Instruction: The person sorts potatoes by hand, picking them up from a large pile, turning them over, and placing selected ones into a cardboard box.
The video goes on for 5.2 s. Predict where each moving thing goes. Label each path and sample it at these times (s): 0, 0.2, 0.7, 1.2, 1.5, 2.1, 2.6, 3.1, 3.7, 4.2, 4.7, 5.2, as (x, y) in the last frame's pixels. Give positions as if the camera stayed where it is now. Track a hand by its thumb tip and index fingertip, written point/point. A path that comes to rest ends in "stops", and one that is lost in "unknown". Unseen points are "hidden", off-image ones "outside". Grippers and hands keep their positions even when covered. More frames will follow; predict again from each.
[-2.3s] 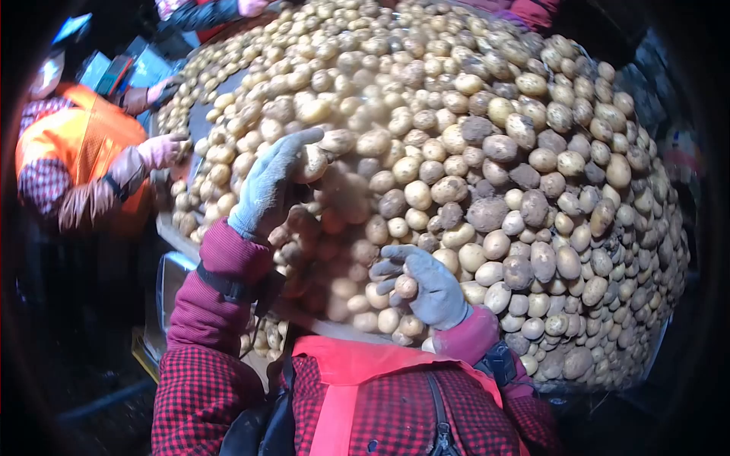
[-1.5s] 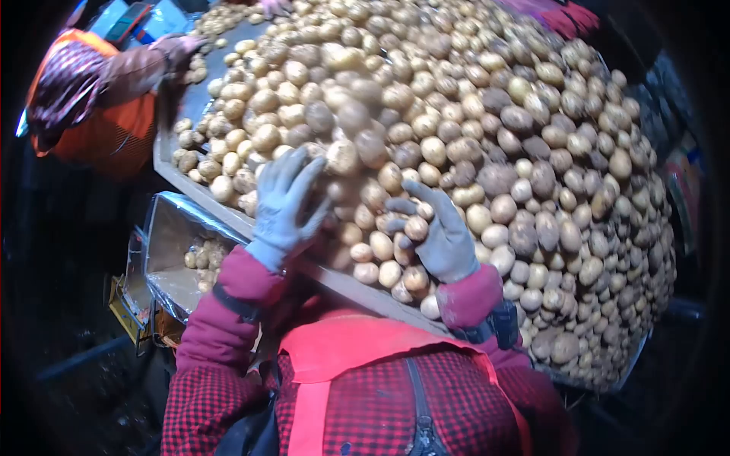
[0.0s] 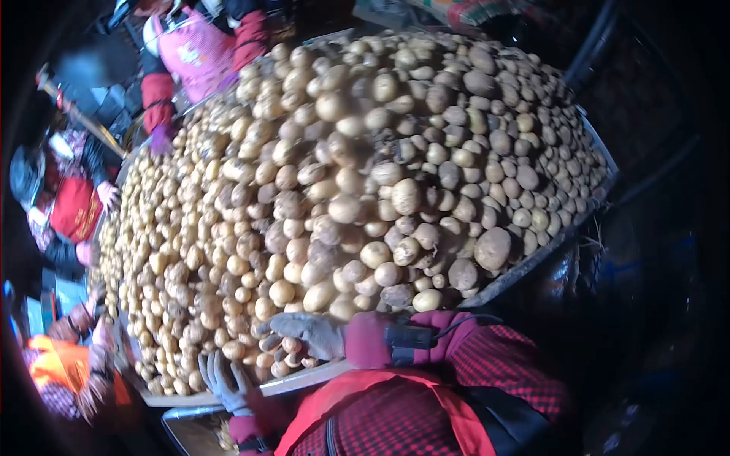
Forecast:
small round pinkish potato: (292, 344) (292, 345) (293, 346) (298, 346) (295, 346) (288, 347) (285, 348) (242, 350) (244, 351) (247, 351) (246, 352) (242, 357)
left hand: (232, 365)/(218, 353) (232, 366)/(217, 354) (232, 366)/(218, 355) (240, 349)/(225, 340) (240, 351)/(225, 342) (231, 367)/(216, 357) (225, 373)/(207, 362) stops
right hand: (274, 328)/(262, 334) (274, 330)/(262, 336) (283, 323)/(269, 331) (307, 307)/(288, 314) (297, 314)/(280, 321) (275, 342)/(263, 341) (262, 339)/(254, 329) (238, 355)/(217, 335) (238, 353)/(220, 338) (236, 348)/(225, 336) (234, 347)/(224, 340) (230, 354)/(220, 344)

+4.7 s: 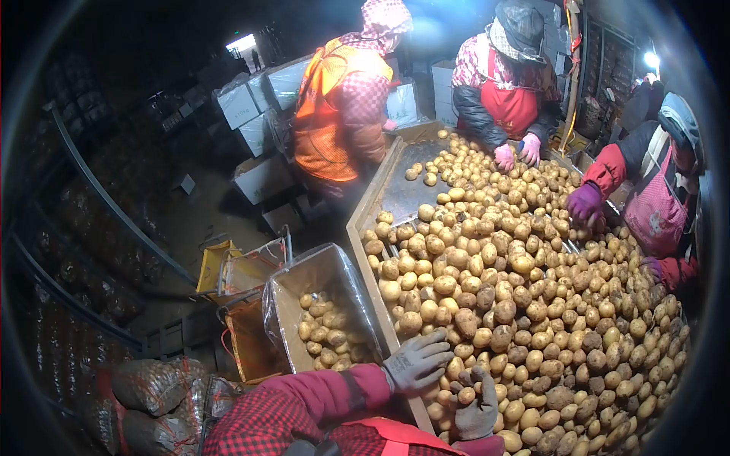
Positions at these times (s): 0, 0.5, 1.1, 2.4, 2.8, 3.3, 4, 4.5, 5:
small round pinkish potato: (467, 396) (465, 396) (463, 394) (482, 376) (482, 374) (482, 372) (476, 377) (479, 375) (482, 375)
left hand: (439, 370)/(451, 352) (440, 368)/(451, 352) (441, 366)/(453, 352) (487, 259)/(488, 229) (484, 239)/(487, 214) (480, 220)/(486, 200) (480, 211)/(484, 190) (486, 217)/(487, 191) (521, 260)/(540, 236)
right hand: (472, 385)/(474, 368) (469, 385)/(473, 369) (467, 385)/(466, 371) (501, 359)/(482, 351) (500, 358)/(480, 353) (496, 359)/(474, 355) (493, 360)/(470, 358) (496, 361)/(475, 356) (497, 359)/(477, 352)

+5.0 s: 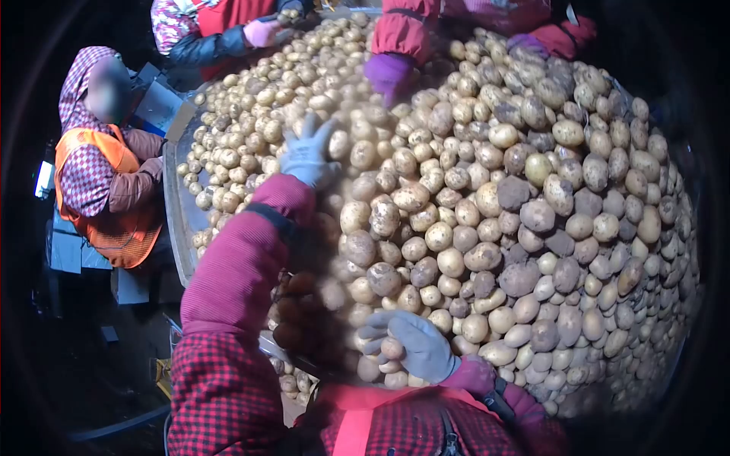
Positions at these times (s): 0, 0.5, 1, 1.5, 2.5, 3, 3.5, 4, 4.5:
left hand: (339, 163)/(340, 117) (312, 111)/(307, 84) (322, 138)/(313, 114) (312, 232)/(308, 208) (285, 299)/(267, 259) (261, 266)/(251, 223) (243, 219)/(243, 188) (317, 224)/(324, 186) (285, 217)/(271, 180)
right hand: (393, 321)/(367, 324) (392, 322)/(367, 328) (394, 321)/(369, 328) (392, 326)/(368, 323) (389, 329)/(365, 330) (389, 324)/(368, 325) (389, 323)/(370, 323) (386, 328)/(360, 330) (385, 335)/(364, 327)

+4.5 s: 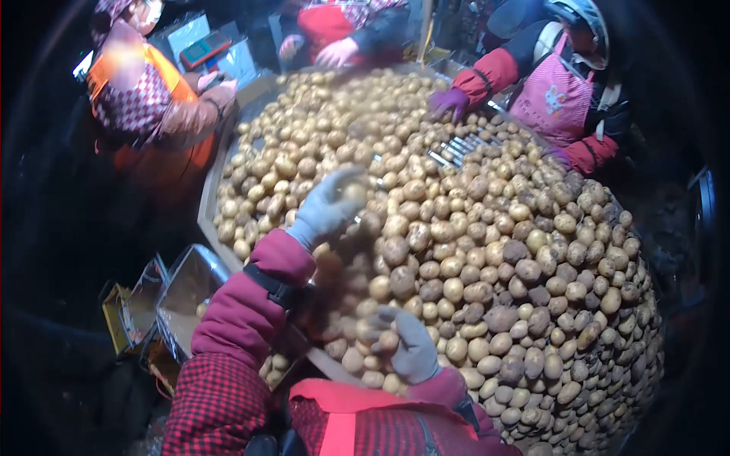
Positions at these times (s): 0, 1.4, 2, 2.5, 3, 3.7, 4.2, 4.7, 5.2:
oval yellow potato: (352, 194) (185, 381) (157, 386) hidden hidden hidden hidden hidden hidden
left hand: (362, 198)/(360, 168) (171, 385)/(176, 373) (143, 387)/(152, 381) (161, 353)/(153, 346) (238, 299)/(228, 276) (367, 272)/(392, 247) (340, 180)/(348, 162) (401, 226)/(406, 204) (307, 245)/(318, 224)
right hand: (400, 318)/(378, 312) (374, 343)/(382, 306) (378, 343)/(378, 310) (395, 323)/(389, 304) (390, 323)/(390, 296) (402, 312)/(385, 300) (405, 309)/(379, 311) (408, 308)/(380, 309) (405, 308)/(380, 305)

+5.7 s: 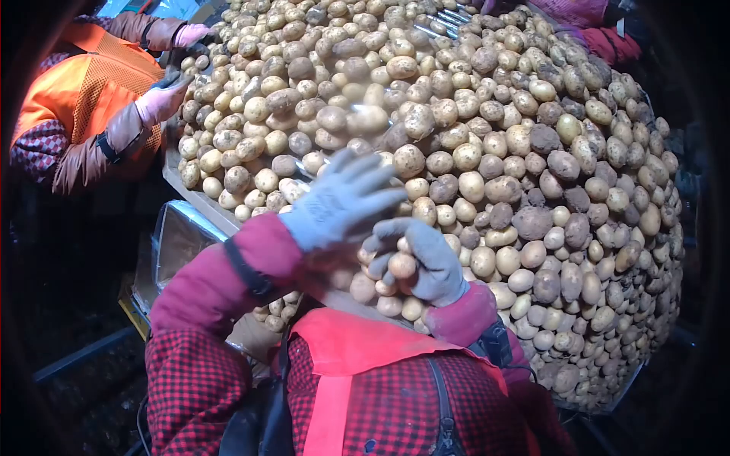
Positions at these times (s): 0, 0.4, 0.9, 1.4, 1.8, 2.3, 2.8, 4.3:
small round pinkish potato: (401, 266) (402, 264) (413, 262) (413, 258) (413, 255) (413, 264) (405, 262) (400, 268)
left hand: (371, 226)/(403, 193) (405, 154)/(431, 135) (364, 57)/(369, 43) (414, 106)/(439, 84) (383, 87)/(383, 63) (374, 76)/(380, 63) (329, 102)/(328, 86) (398, 154)/(432, 112)
right hand: (409, 234)/(378, 228) (411, 229)/(377, 231) (416, 240)/(384, 221) (421, 228)/(384, 221) (421, 224)/(384, 221) (416, 230)/(385, 226) (416, 224)/(384, 221) (397, 253)/(374, 231)

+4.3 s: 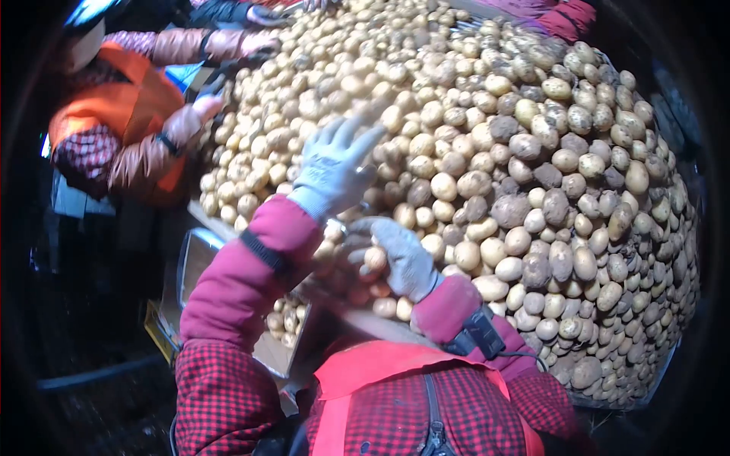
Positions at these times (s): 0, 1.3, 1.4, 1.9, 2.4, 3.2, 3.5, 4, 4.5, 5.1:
small round pinkish potato: (375, 259) (404, 231) (404, 229) (399, 236) (394, 245) stops
small dark brown potato: hidden hidden hidden hidden hidden hidden (383, 193) (391, 225) stops
oval yellow potato: hidden hidden hidden hidden hidden hidden hidden hidden (322, 99) (231, 140)
left hand: (366, 165)/(382, 125) (351, 67)/(362, 42) (359, 67)/(368, 42) (346, 156)/(347, 144) (286, 180)/(285, 168) (353, 135)/(355, 125) (377, 195)/(384, 168) (302, 167)/(312, 142) (332, 109)/(321, 89) (210, 142)/(220, 125)
right hand: (369, 244)/(351, 230) (405, 210)/(385, 205) (409, 206)/(385, 203) (407, 210)/(382, 208) (402, 218)/(380, 212) (403, 213)/(373, 205) (396, 219)/(384, 198) (415, 206)/(383, 201) (399, 219)/(384, 199) (387, 230)/(380, 200)

